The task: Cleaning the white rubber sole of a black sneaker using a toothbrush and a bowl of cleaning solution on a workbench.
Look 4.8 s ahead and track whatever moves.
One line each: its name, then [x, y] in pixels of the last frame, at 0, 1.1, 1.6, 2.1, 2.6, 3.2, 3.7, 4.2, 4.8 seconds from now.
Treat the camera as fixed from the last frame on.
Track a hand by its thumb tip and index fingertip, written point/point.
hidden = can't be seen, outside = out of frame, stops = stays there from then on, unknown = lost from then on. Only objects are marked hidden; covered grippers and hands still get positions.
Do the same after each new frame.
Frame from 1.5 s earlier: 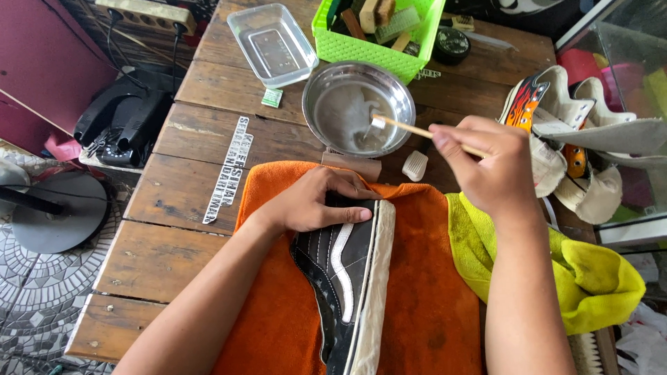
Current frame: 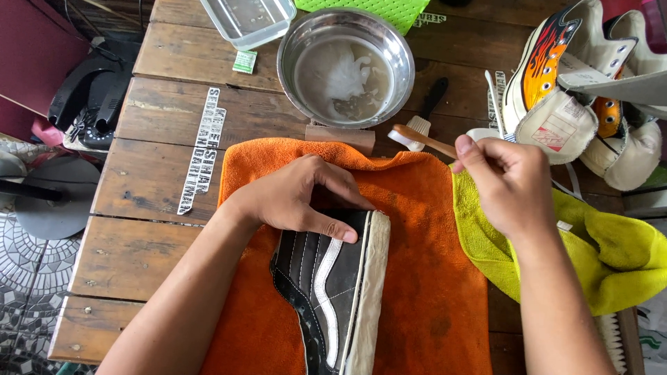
wooden toothbrush: [442, 147] [424, 217] [418, 229] [418, 227] [423, 220] [421, 221] [419, 234] [415, 252] [421, 214]
black high-top sneaker with white sole: [333, 290] [336, 291] [335, 292] [336, 294] [334, 301] [334, 303] [332, 304] [329, 309] [331, 300]
right hand: [458, 149]/[453, 168] [418, 216]/[462, 217] [411, 233]/[454, 228] [413, 231]/[454, 226] [412, 228]/[457, 224] [417, 220]/[462, 228] [410, 237]/[455, 237] [399, 266]/[451, 248] [413, 217]/[463, 219]

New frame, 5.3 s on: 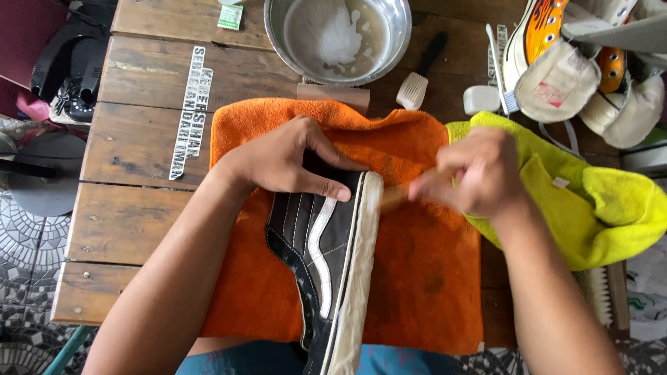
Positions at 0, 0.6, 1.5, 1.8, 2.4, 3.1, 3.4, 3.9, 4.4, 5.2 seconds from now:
wooden toothbrush: [416, 190] [410, 197] [412, 208] [401, 247] [398, 246] [410, 200] [407, 222] [404, 217] [405, 209] [408, 227]
right hand: [404, 193]/[457, 190] [396, 208]/[449, 196] [406, 203]/[413, 209] [398, 254]/[404, 247] [388, 255]/[398, 250] [411, 210]/[407, 211] [405, 229]/[402, 229] [399, 220]/[401, 221] [402, 213]/[400, 213] [406, 237]/[405, 241]

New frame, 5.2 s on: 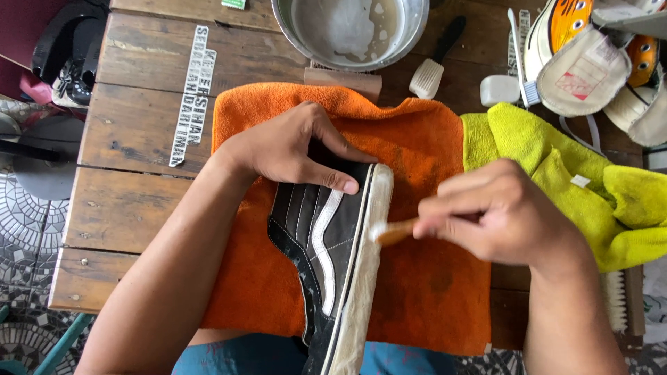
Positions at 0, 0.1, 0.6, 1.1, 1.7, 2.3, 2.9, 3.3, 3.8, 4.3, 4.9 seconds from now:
wooden toothbrush: [419, 223] [417, 217] [428, 191] [423, 217] [428, 189] [417, 211] [421, 206] [424, 196] [422, 197] [420, 208] [403, 246]
right hand: [417, 233]/[416, 237] [417, 225]/[414, 227] [422, 190]/[422, 194] [418, 223]/[420, 222] [422, 189]/[422, 195] [412, 218]/[410, 220] [418, 211]/[416, 216] [416, 205]/[417, 198] [414, 207]/[415, 202] [416, 212]/[415, 216] [398, 253]/[400, 259]

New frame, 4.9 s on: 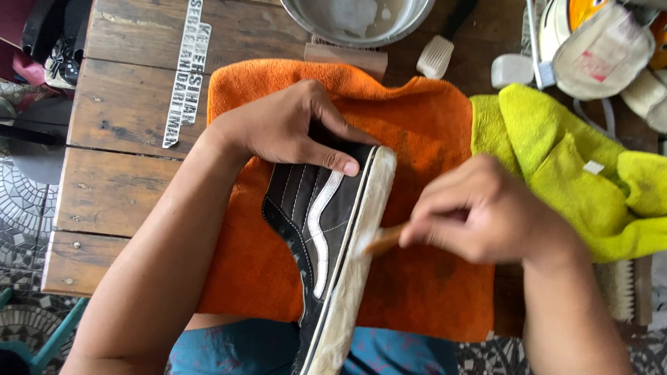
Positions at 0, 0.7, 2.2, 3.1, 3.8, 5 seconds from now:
wooden toothbrush: [406, 231] [422, 198] [423, 190] [440, 163] [436, 163] [409, 228]
black high-top sneaker with white sole: [325, 246] [328, 247] [333, 243] [338, 240] [337, 240] [331, 248]
right hand: [401, 239]/[402, 245] [413, 205]/[418, 204] [414, 195]/[417, 195] [429, 162]/[436, 163] [422, 165]/[427, 165] [399, 232]/[405, 241]

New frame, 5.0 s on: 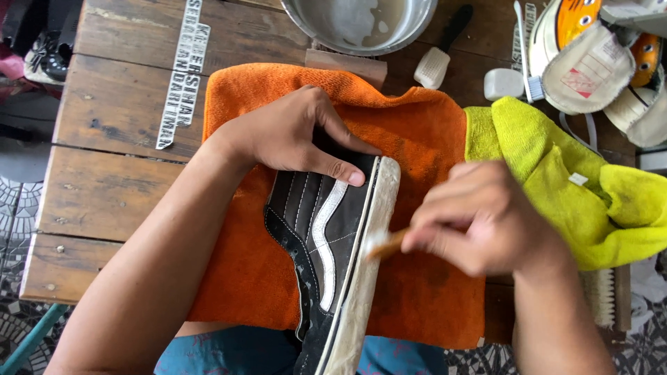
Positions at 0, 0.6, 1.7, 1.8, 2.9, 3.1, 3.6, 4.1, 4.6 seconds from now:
wooden toothbrush: [410, 236] [397, 277] [405, 263] [393, 283] [433, 179] [431, 174] [429, 172] [434, 169] [434, 174]
right hand: [400, 241]/[405, 250] [384, 287]/[414, 286] [396, 268]/[400, 282] [390, 272]/[396, 284] [422, 179]/[472, 195] [420, 175]/[467, 196] [416, 171]/[466, 190] [424, 171]/[476, 188] [424, 174]/[474, 197]

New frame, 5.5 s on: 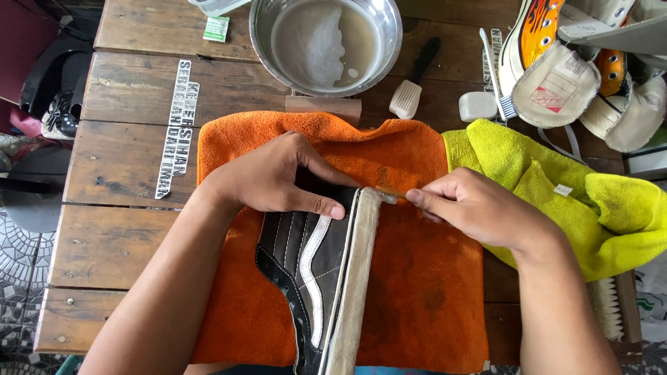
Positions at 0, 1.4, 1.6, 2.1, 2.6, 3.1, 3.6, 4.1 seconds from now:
wooden toothbrush: [417, 199] [417, 202] [411, 205] [409, 205] [405, 226] [403, 243] [402, 238] [401, 237]
right hand: [405, 198]/[453, 211] [408, 203]/[459, 217] [399, 209]/[454, 224] [401, 210]/[459, 222] [400, 237]/[437, 252] [392, 251]/[413, 258] [392, 248]/[402, 256] [390, 241]/[421, 250]

